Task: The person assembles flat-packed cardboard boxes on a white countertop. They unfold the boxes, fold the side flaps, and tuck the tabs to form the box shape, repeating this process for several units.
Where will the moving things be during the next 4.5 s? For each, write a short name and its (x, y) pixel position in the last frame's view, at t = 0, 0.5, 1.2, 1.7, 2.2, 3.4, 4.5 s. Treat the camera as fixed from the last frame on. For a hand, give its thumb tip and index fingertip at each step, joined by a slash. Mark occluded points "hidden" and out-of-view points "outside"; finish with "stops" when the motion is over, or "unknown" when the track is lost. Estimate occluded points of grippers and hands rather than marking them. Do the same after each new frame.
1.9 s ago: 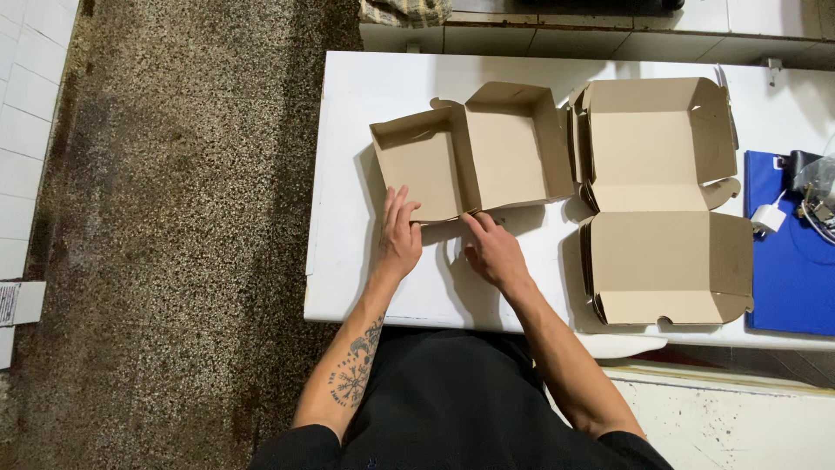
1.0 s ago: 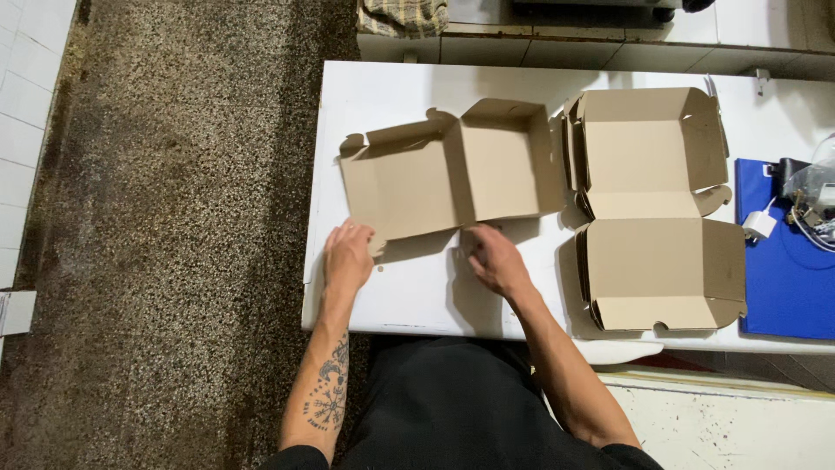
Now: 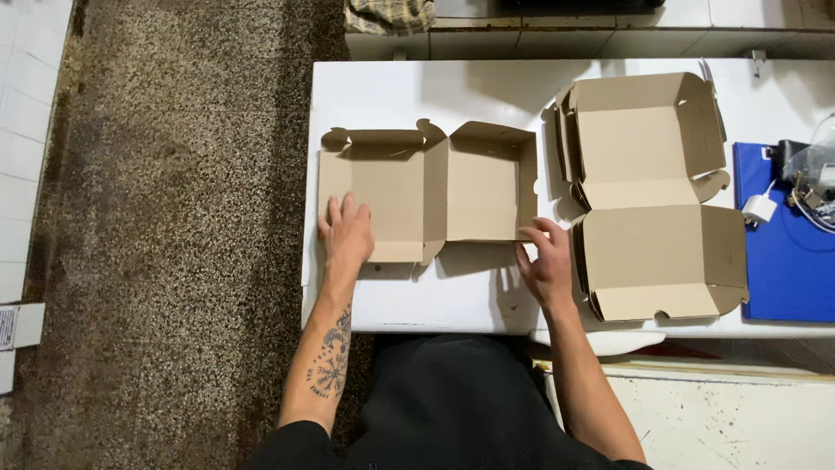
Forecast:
brown cardboard clamshell box: (437, 191) (428, 187) (414, 179) (409, 181) (412, 180) (413, 186) (418, 177)
left hand: (373, 236)/(367, 219) (478, 251)/(484, 243) (409, 244)/(413, 244) (496, 223)/(466, 208) (488, 227)/(473, 212) (443, 265)/(445, 240) (466, 207)/(478, 158)
right hand: (520, 245)/(521, 231) (504, 245)/(522, 223) (542, 243)/(555, 213) (486, 247)/(486, 238) (485, 238)/(490, 230) (470, 259)/(471, 239) (473, 269)/(521, 259)

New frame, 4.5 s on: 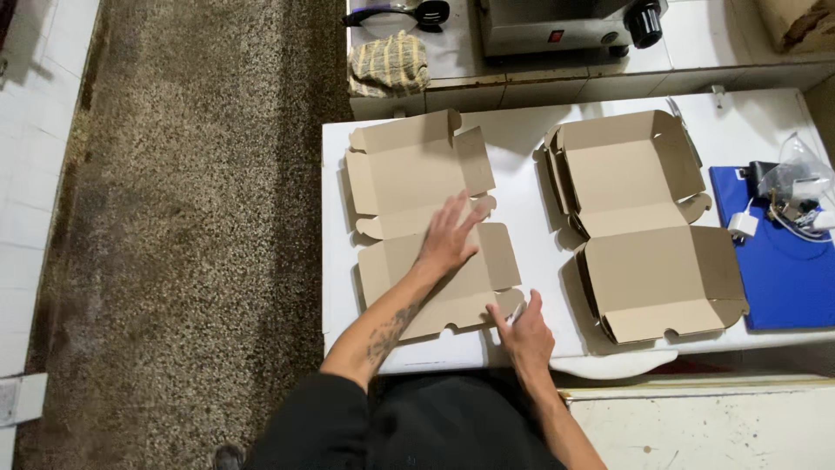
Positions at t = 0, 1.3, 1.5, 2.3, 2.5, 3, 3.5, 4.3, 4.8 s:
brown cardboard clamshell box: (431, 225) (534, 306) (564, 331) (649, 225) (636, 229) stops
left hand: (476, 248)/(483, 204) (397, 270)/(438, 281) (451, 244)/(488, 248) (581, 147)/(585, 144) (562, 156)/(562, 149) (563, 145)/(567, 141) (582, 172)/(577, 172) outside outside
right hand: (489, 306)/(532, 293) (562, 378)/(562, 408) (611, 430)/(615, 465) (679, 316)/(708, 332) (672, 327)/(696, 336) (666, 320)/(694, 330) (640, 374)/(662, 370) outside outside

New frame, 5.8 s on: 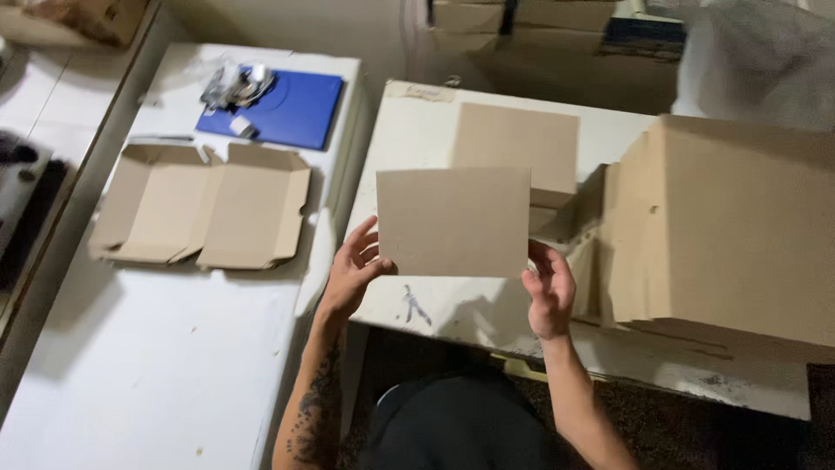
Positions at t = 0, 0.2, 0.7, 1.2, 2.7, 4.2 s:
brown cardboard clamshell box: (454, 222) (413, 258) (318, 324) (273, 332) (179, 335) (162, 376)
left hand: (393, 264)/(376, 220) (345, 320)/(334, 269) (226, 410)/(219, 375) (174, 416)/(169, 409) (112, 462)/(87, 438) (168, 393)/(164, 386)
right hand: (521, 268)/(529, 240) (460, 298)/(461, 266) (302, 359)/(311, 317) (244, 335)/(246, 312) (88, 283)/(102, 277) (165, 346)/(158, 328)

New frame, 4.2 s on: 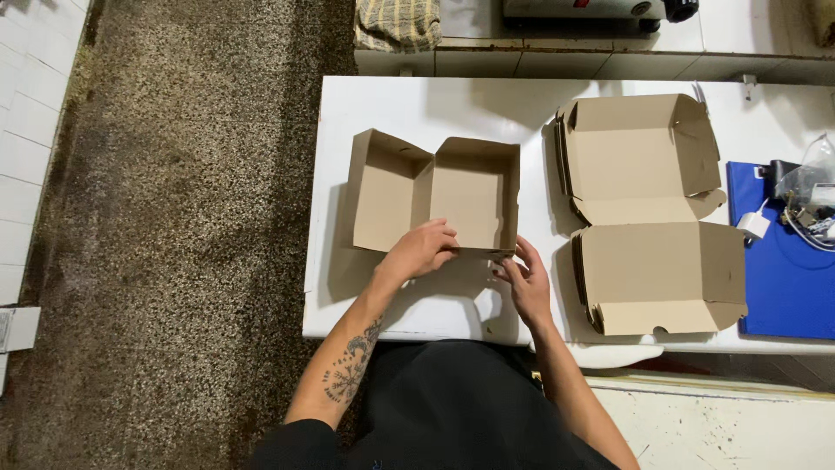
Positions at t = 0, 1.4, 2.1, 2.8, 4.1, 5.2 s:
brown cardboard clamshell box: (434, 193) (428, 197) (428, 197) (431, 196) (431, 177) (432, 173)
left hand: (450, 258)/(455, 249) (376, 237)/(392, 237) (488, 235)/(477, 214) (487, 242)/(481, 215) (430, 245)/(435, 235) (434, 253)/(447, 237)
right hand: (505, 258)/(516, 235) (508, 244)/(501, 233) (491, 263)/(495, 245) (489, 254)/(489, 240) (494, 256)/(501, 247) (492, 247)/(515, 209)

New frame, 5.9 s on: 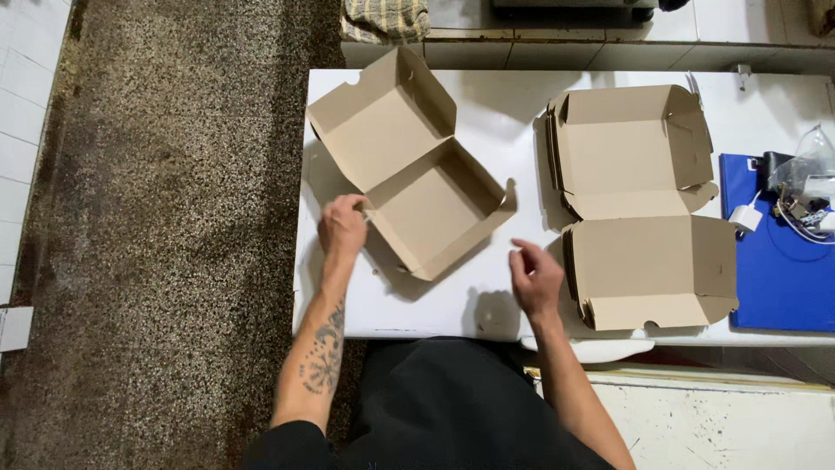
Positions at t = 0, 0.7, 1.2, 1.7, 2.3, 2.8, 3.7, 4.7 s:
brown cardboard clamshell box: (408, 166) (419, 169) (423, 180) (426, 178) (424, 178) (422, 188) (407, 206) (398, 248)
left hand: (353, 220)/(365, 207) (392, 212)/(384, 181) (447, 265)/(452, 230) (459, 248)/(456, 230) (469, 255)/(460, 232) (443, 294)/(446, 267) (347, 273)/(340, 227) (290, 252)/(258, 219)
right hand: (512, 252)/(508, 242) (485, 243)/(493, 201) (482, 210)/(480, 211) (467, 213)/(477, 199) (479, 195)/(478, 193) (481, 242)/(507, 197) (487, 209)/(484, 189) (518, 253)/(523, 240)

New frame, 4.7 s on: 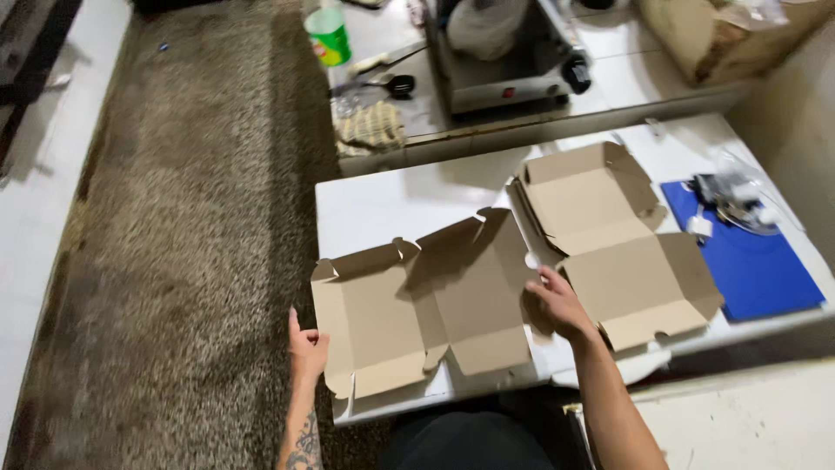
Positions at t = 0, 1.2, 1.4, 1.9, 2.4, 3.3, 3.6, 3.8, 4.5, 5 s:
brown cardboard clamshell box: (424, 307) (619, 228) (615, 235) (612, 233) (611, 242) (612, 243) (609, 236) stops
left hand: (324, 335)/(291, 310) (574, 136)/(597, 131) (571, 142)/(591, 140) (562, 148)/(579, 139) (554, 165)/(560, 156) (571, 172)/(582, 151) (592, 227)/(608, 205) (598, 316)/(624, 300) outside outside
right hand: (528, 289)/(529, 278) (657, 336)/(668, 338) (657, 328)/(666, 331) (649, 324)/(663, 323) (654, 327)/(668, 321) (650, 343)/(665, 336) (640, 384)/(653, 376) (652, 455)/(650, 444) outside outside

